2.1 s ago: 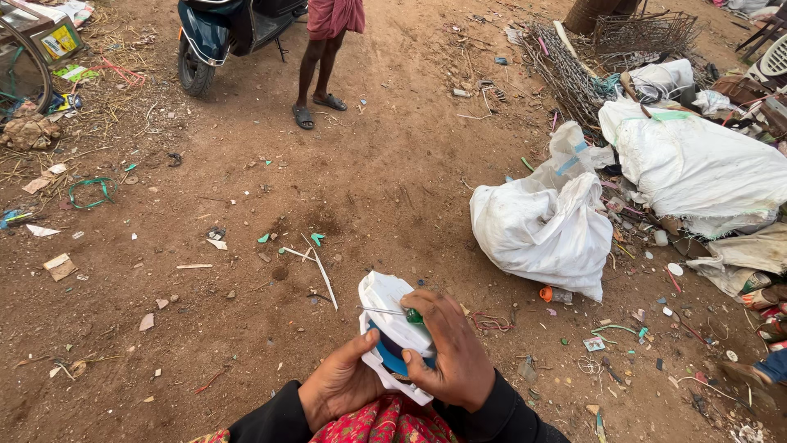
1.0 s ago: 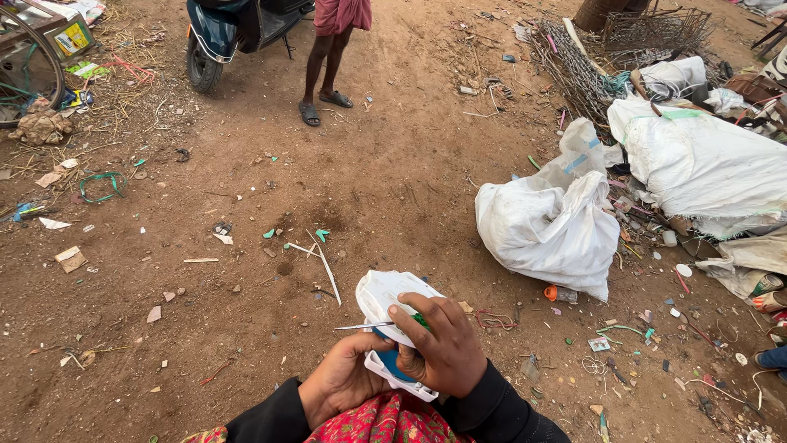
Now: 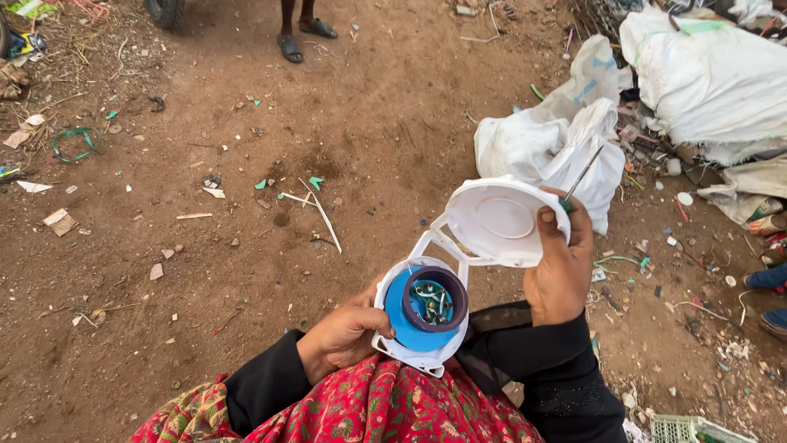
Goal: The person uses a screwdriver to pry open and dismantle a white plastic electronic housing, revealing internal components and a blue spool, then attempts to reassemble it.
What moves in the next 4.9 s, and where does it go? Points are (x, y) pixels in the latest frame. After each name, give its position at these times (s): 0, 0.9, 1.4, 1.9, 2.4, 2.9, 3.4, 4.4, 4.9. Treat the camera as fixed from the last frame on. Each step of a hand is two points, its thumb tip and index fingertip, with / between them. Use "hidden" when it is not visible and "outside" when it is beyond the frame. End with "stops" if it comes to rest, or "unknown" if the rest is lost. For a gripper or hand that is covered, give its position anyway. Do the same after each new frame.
white plastic reel housing with blue spool: (422, 310) (424, 322) (419, 319) (426, 325) (429, 317) (402, 300) (413, 348) (407, 316) (400, 314)
green-handled screwdriver: (568, 199) (593, 232) (587, 233) (556, 252) (500, 270) (472, 334) (509, 369) (486, 318) (479, 280)
left hand: (387, 334)/(416, 274) (382, 340)/(415, 277) (398, 320)/(417, 280) (387, 263)/(437, 283) (409, 294)/(437, 295) (368, 259)/(406, 231) (387, 292)/(426, 263) (361, 279)/(404, 272) (319, 261)/(409, 251)
right hand: (544, 214)/(546, 197) (575, 233)/(563, 215) (557, 239)/(569, 218) (495, 265)/(523, 249) (466, 292)/(488, 257) (444, 388)/(450, 312) (468, 411)/(474, 347) (470, 331)/(473, 295) (471, 318)/(476, 266)

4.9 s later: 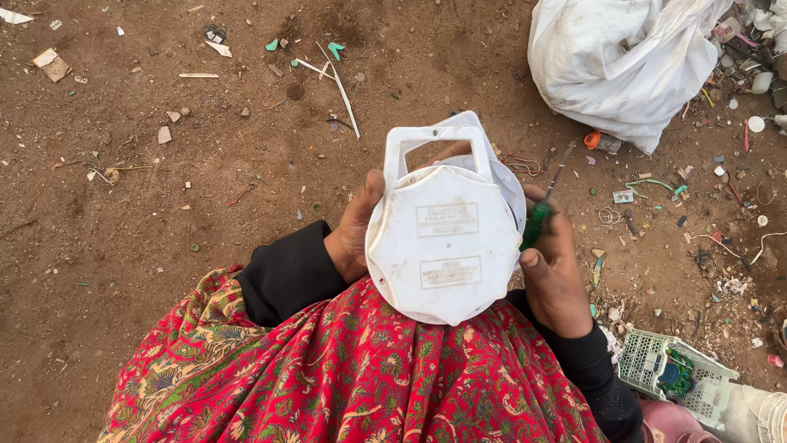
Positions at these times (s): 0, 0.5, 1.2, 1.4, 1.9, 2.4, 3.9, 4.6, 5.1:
white plastic reel housing with blue spool: (444, 236) (443, 240) (429, 189) (432, 194) (439, 190) (482, 228) (410, 176) (458, 228) (475, 260)
green-handled screwdriver: (541, 209) (543, 217) (535, 229) (521, 223) (531, 207) (517, 164) (541, 206) (598, 206) (550, 226)
left hand: (361, 167)/(463, 163) (409, 204)/(448, 175) (390, 190)/(412, 151) (396, 198)/(399, 133) (416, 211)/(395, 126) (462, 290)/(521, 273) (364, 155)/(398, 131) (423, 195)/(462, 163) (464, 216)/(488, 224)
right hand: (527, 253)/(537, 191) (519, 249)/(524, 197) (505, 240)/(494, 224) (498, 239)/(491, 233) (510, 226)/(502, 204) (510, 216)/(476, 198) (539, 205)/(509, 189) (572, 220)/(583, 201) (524, 265)/(509, 231)

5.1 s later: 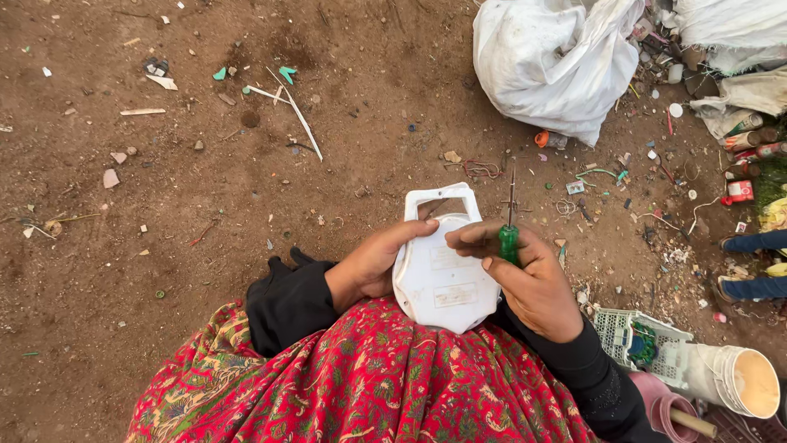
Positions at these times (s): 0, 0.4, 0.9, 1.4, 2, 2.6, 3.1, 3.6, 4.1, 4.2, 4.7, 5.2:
white plastic reel housing with blue spool: (445, 268) (450, 265) (416, 235) (427, 247) (474, 274) (482, 275) (482, 282) (479, 278) (473, 271) (470, 269) (465, 263) (478, 268)
green-handled screwdriver: (509, 229) (525, 226) (570, 203) (567, 215) (552, 223) (567, 223) (556, 214) (550, 214) (515, 214) (510, 215) (547, 215) (563, 204)
left hand: (430, 226)/(455, 232) (440, 220)/(464, 224) (378, 191)/(415, 186) (395, 202)/(428, 191) (470, 234)/(482, 176) (482, 241)/(497, 187) (484, 246)/(500, 198) (479, 244)/(494, 197) (478, 208)/(487, 199) (478, 210)/(483, 199) (467, 203)/(473, 192) (481, 200)/(493, 192)
right hand: (490, 268)/(472, 237) (493, 270)/(477, 240) (539, 234)/(531, 197) (539, 251)/(528, 210) (560, 239)/(547, 207) (585, 227)/(556, 214) (570, 224)/(549, 202) (577, 234)/(558, 217) (544, 230)/(543, 221) (538, 235)/(541, 222) (526, 235)/(531, 198) (571, 213)/(593, 189)

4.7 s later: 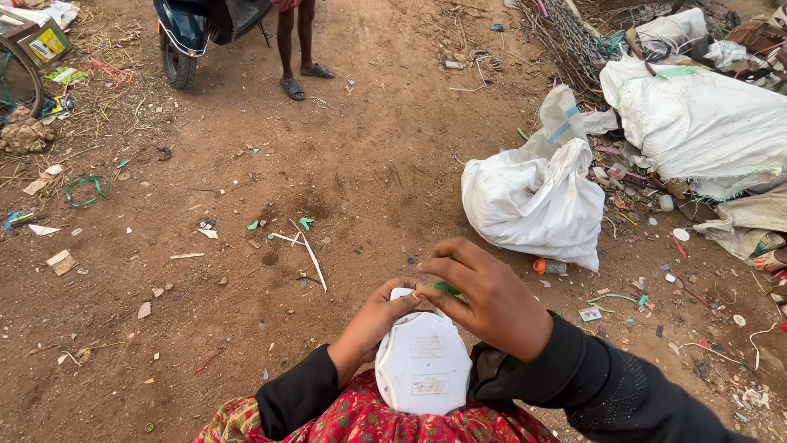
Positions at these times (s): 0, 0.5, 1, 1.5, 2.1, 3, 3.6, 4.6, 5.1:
white plastic reel housing with blue spool: (422, 357) (422, 354) (426, 360) (441, 367) (484, 382) (508, 385) (502, 383) (486, 380) (430, 357)
green-handled screwdriver: (440, 287) (462, 280) (468, 291) (491, 302) (550, 308) (573, 324) (562, 322) (560, 325) (496, 298)
left hand: (417, 298)/(425, 289) (416, 289)/(432, 284) (414, 281)/(440, 289) (430, 288)/(455, 295) (475, 302)/(496, 311) (500, 308)/(519, 316) (481, 307)/(497, 310) (483, 303)/(496, 309) (432, 283)/(452, 287)
right hand: (428, 306)/(423, 273) (472, 288)/(482, 266) (484, 300)/(496, 276) (508, 314)/(510, 293) (575, 310)/(582, 288) (587, 333)/(590, 324) (569, 330)/(553, 319) (575, 336)/(566, 322) (510, 312)/(509, 298)

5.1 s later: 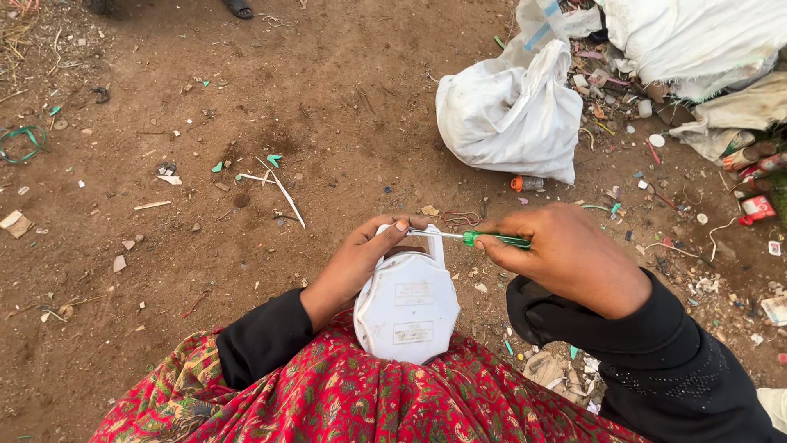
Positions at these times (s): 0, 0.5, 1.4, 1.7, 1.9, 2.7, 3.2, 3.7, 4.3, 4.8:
white plastic reel housing with blue spool: (406, 302) (357, 309) (322, 316) (317, 319) (316, 323) (306, 321) (306, 322) (312, 321) (316, 319) (310, 318)
green-handled screwdriver: (470, 236) (394, 241) (358, 242) (343, 246) (337, 249) (310, 247) (329, 243) (334, 242) (327, 252) (346, 249)
left hand: (402, 226)/(423, 228) (345, 234)/(372, 234) (309, 241)/(336, 241) (301, 243)/(327, 241) (299, 248)/(323, 246) (286, 249)/(312, 247) (292, 249)/(317, 243) (296, 248)/(322, 244) (298, 245)/(327, 247) (294, 245)/(324, 241)
right hand: (485, 251)/(484, 234) (405, 252)/(428, 247) (368, 249)/(378, 236) (349, 254)/(371, 243) (337, 262)/(359, 252) (325, 257)/(305, 242) (328, 257)/(336, 241) (333, 257)/(348, 242) (350, 273)/(348, 259) (351, 264)/(349, 245)

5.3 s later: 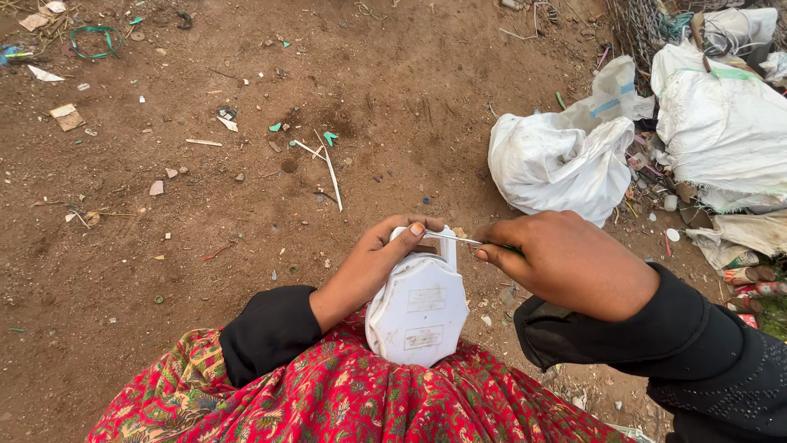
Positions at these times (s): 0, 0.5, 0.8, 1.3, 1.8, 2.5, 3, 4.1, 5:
white plastic reel housing with blue spool: (417, 303) (471, 321) (487, 326) (500, 327) (500, 332) (486, 336) (483, 332) (481, 330) (464, 318)
green-handled screwdriver: (483, 244) (540, 261) (531, 261) (555, 272) (526, 269) (543, 277) (542, 271) (548, 265) (529, 247)
left hand: (418, 229)/(439, 229) (473, 247)/(489, 248) (482, 251)/(496, 253) (488, 251)/(502, 251) (481, 256)/(498, 257) (481, 269)/(479, 265) (476, 268)/(475, 263) (475, 264)/(476, 263) (456, 256)/(456, 251)
right hand: (481, 262)/(481, 246) (534, 273)/(538, 261) (554, 285)/(551, 274) (572, 289)/(551, 261) (560, 299)/(550, 281) (550, 295)/(553, 275) (563, 295)/(549, 285) (562, 284)/(541, 268) (512, 261)/(535, 239)

